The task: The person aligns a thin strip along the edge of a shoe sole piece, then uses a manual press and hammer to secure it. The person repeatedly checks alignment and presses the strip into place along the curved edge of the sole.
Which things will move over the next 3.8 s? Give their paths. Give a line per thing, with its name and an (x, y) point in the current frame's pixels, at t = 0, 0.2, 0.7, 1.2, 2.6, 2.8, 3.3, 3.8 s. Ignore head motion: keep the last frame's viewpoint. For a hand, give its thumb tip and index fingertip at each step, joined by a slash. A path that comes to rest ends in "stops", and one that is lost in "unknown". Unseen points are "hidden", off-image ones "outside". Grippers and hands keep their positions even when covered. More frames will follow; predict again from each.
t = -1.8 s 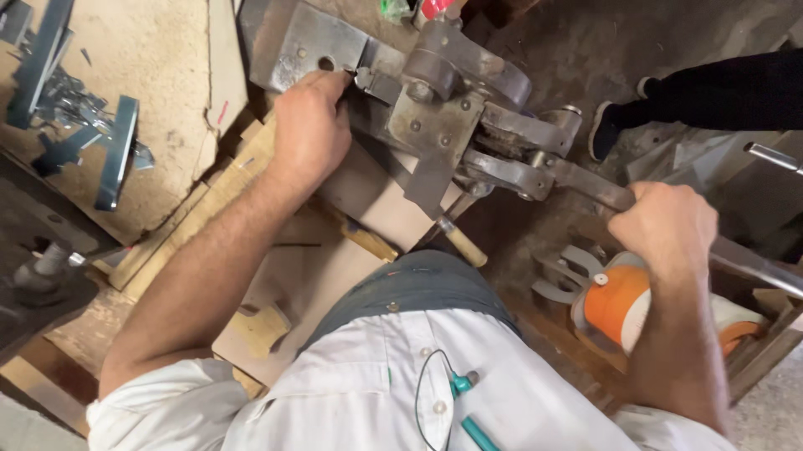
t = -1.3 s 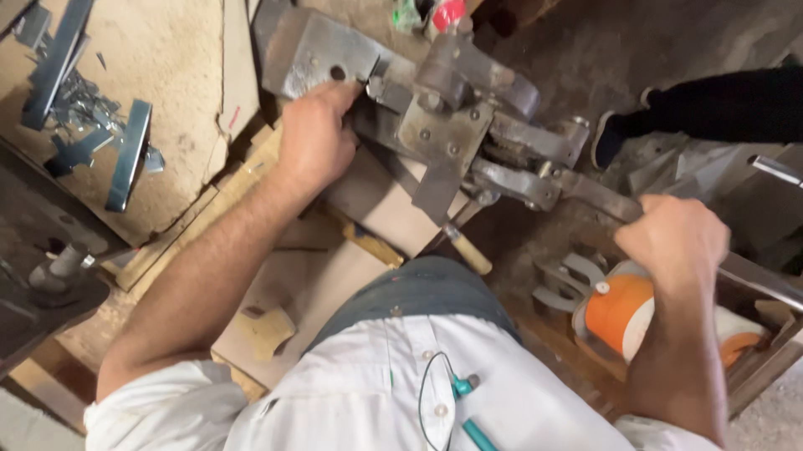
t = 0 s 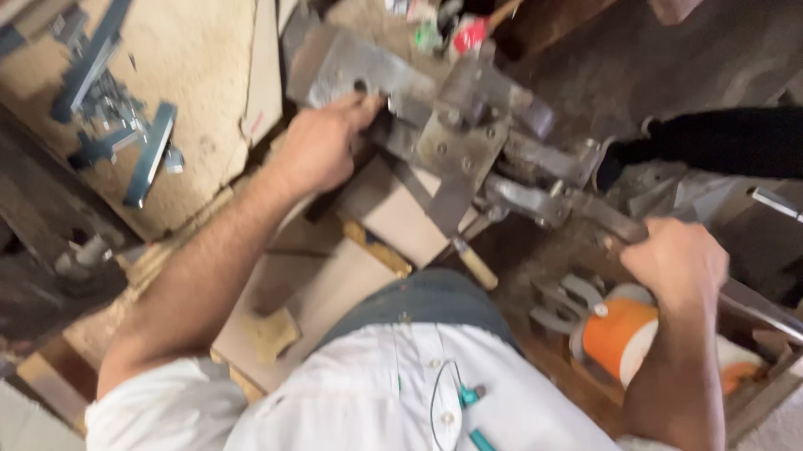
thin blue steel strip: (384, 99) (385, 93) (381, 87) (382, 90) (273, 243) (277, 235) (273, 234) (280, 233)
yellow sole template piece: (270, 333) (270, 333) (270, 333) (270, 333) (270, 333) (185, 233) (194, 220) (206, 216)
steel press lever handle: (671, 248) (679, 253) (678, 262) (671, 264) (639, 186) (639, 186) (639, 186) hidden
left hand: (342, 141)/(378, 94) (351, 130)/(381, 87) (354, 111)/(379, 80) (365, 107)/(377, 86) (247, 274)/(254, 254) (262, 259)/(265, 243) (259, 250)/(247, 219) (271, 248)/(263, 218)
right hand: (610, 240)/(644, 236) (609, 240)/(643, 234) (614, 245)/(643, 238) (617, 247)/(635, 235) (328, 246)/(301, 198) (301, 239)/(271, 175) (311, 213)/(278, 180) (313, 217)/(280, 180)

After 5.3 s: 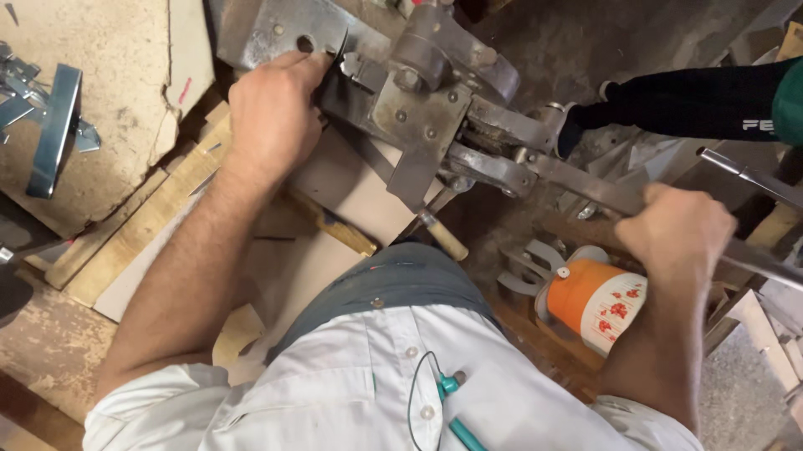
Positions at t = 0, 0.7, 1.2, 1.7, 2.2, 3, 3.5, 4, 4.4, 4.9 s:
thin blue steel strip: (336, 60) (338, 50) (330, 44) (329, 44) (301, 89) (253, 197) (234, 240) (221, 238) (215, 227) (220, 221)
yellow sole template piece: (238, 333) (238, 333) (238, 333) (238, 333) (238, 333) (193, 248) (238, 237) (226, 265) (230, 253) (244, 235)
steel press lever handle: (673, 220) (660, 226) (662, 227) (660, 225) (615, 211) (435, 248) stops
left hand: (304, 97)/(324, 61) (311, 90)/(329, 58) (312, 88)/(327, 53) (317, 66)/(323, 59) (294, 120)/(289, 75) (226, 255)/(229, 252) (249, 236)/(231, 232) (250, 254)/(247, 247) (254, 238)/(243, 231) (260, 231)/(248, 225)
right hand: (622, 219)/(644, 206) (617, 225)/(625, 204) (623, 227)/(629, 208) (612, 219)/(628, 208) (561, 176)/(595, 139) (267, 211)/(203, 220) (289, 238)/(244, 201) (261, 275)/(228, 235) (261, 266)/(221, 229) (266, 256)/(227, 217)

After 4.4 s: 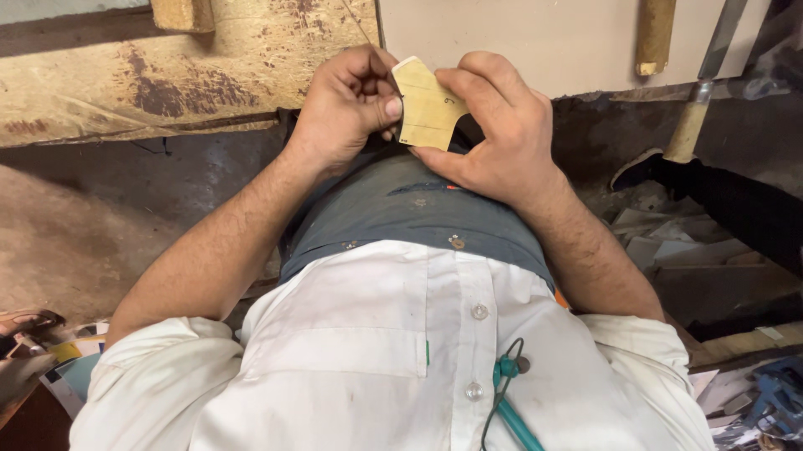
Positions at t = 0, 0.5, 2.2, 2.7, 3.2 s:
thin blue steel strip: (374, 53) (387, 52) outside outside (386, 16)
yellow sole template piece: (427, 106) (438, 97) (459, 119) stops
wooden-handled hammer: (655, 28) (655, 28) (655, 28) (681, 27) (396, 149)
left hand: (405, 99)/(399, 82) (419, 98)/(413, 81) outside outside outside
right hand: (418, 139)/(442, 75) (431, 133)/(456, 67) (515, 26)/outside (650, 65)/(670, 57) (464, 170)/(490, 111)

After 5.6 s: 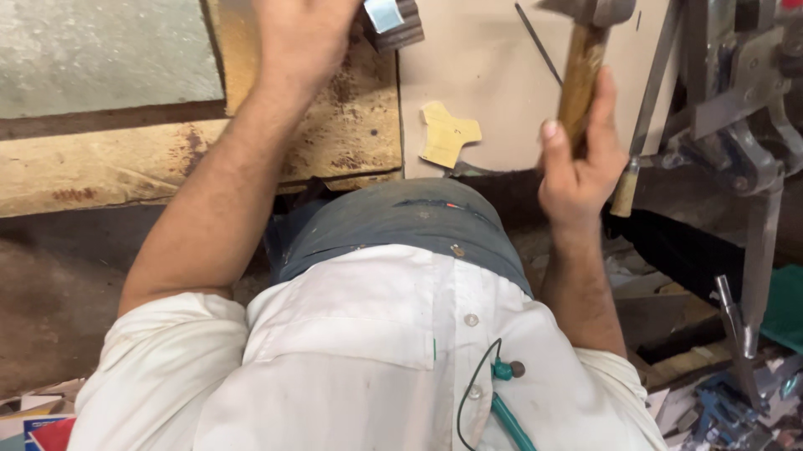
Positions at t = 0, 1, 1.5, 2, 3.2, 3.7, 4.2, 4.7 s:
thin blue steel strip: (380, 11) (395, 74) (397, 81) (392, 79) (373, 30) (375, 27) (387, 37) (384, 25)
yellow sole template piece: (447, 134) (435, 107) (432, 112) (435, 115) (459, 117) (459, 117) hidden hidden
wooden-handled hammer: (582, 69) (595, 91) (595, 91) (595, 91) (595, 91) (554, 108) (413, 92) (412, 90)
left hand: outside (407, 109)/(401, 59) (410, 108)/(411, 90) (411, 113)/(407, 109) (391, 79)/(387, 71) (390, 74)/(386, 77) (399, 78)/(397, 80) (400, 80)/(398, 82)
right hand: (554, 126)/(605, 80) (426, 145)/(455, 80) (434, 146)/(453, 81) (433, 145)/(454, 85) (505, 115)/(546, 79) (540, 133)/(545, 80) (439, 114)/(439, 61) (438, 118)/(436, 63)

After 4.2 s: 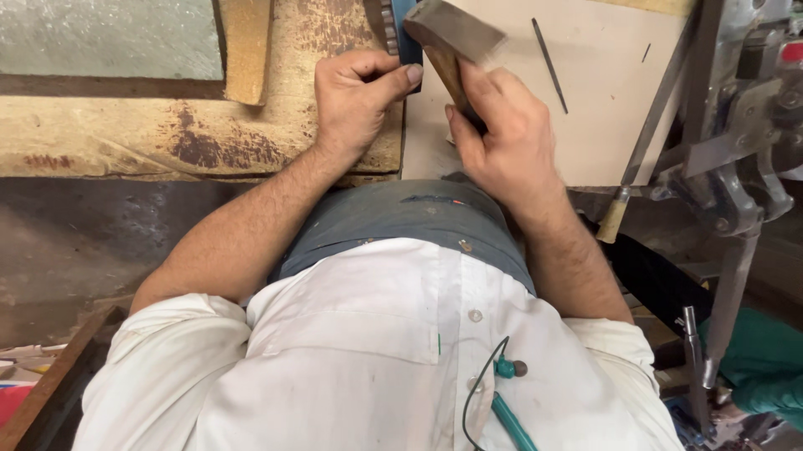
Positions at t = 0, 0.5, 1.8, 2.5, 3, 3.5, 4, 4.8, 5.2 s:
thin blue steel strip: (406, 31) (405, 18) (418, 74) (430, 75) (431, 76) (404, 70) (349, 82) (529, 46) (538, 31)
yellow sole template piece: hidden hidden (492, 106) (488, 121) (497, 117) (517, 119) (508, 112) (447, 175) (447, 175)
wooden-handled hammer: (452, 73) (446, 74) (610, 112) stops
steel press lever handle: (729, 294) (729, 294) (729, 294) hidden hidden hidden hidden (638, 290) (613, 317)
left hand: (414, 73)/(412, 75) (416, 75)/(413, 76) (425, 120)/(439, 89) (441, 108)/(442, 76) (442, 108)/(443, 79) (435, 108)/(433, 101) (421, 120)/(441, 104) (519, 53)/(548, 32) (521, 43)/(557, 22)
right hand: (454, 110)/(461, 56) (452, 114)/(457, 58) (454, 143)/(492, 80) (449, 155)/(486, 93) (440, 155)/(488, 91) (467, 136)/(498, 100) (458, 138)/(471, 96) (576, 254)/(620, 251) (580, 284)/(583, 298)

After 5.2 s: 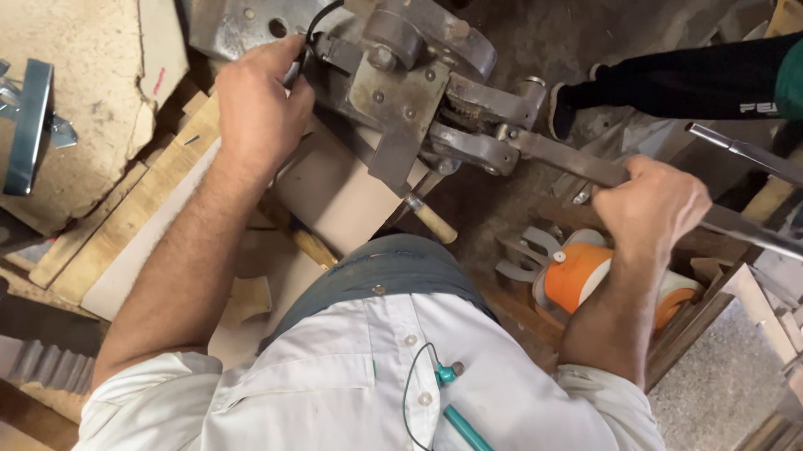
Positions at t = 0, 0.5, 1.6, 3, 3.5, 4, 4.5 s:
thin blue steel strip: (299, 63) (328, 49) (307, 111) (263, 220) stops
yellow sole template piece: (247, 298) (247, 298) (247, 298) (226, 188) (232, 180) (234, 179) (239, 177)
steel press lever handle: (650, 195) (656, 210) (627, 195) hidden hidden hidden hidden
left hand: (299, 83)/(302, 41) (316, 99)/(323, 52) (302, 124)/(302, 110) (264, 231)/(245, 192) (270, 231)/(250, 186) stops
right hand: (606, 175)/(622, 186) (605, 205)/(620, 191) (562, 186)/(598, 161) (292, 194)/(274, 159) (288, 192)/(284, 155) (287, 193)/(285, 157) (289, 193)/(293, 164)

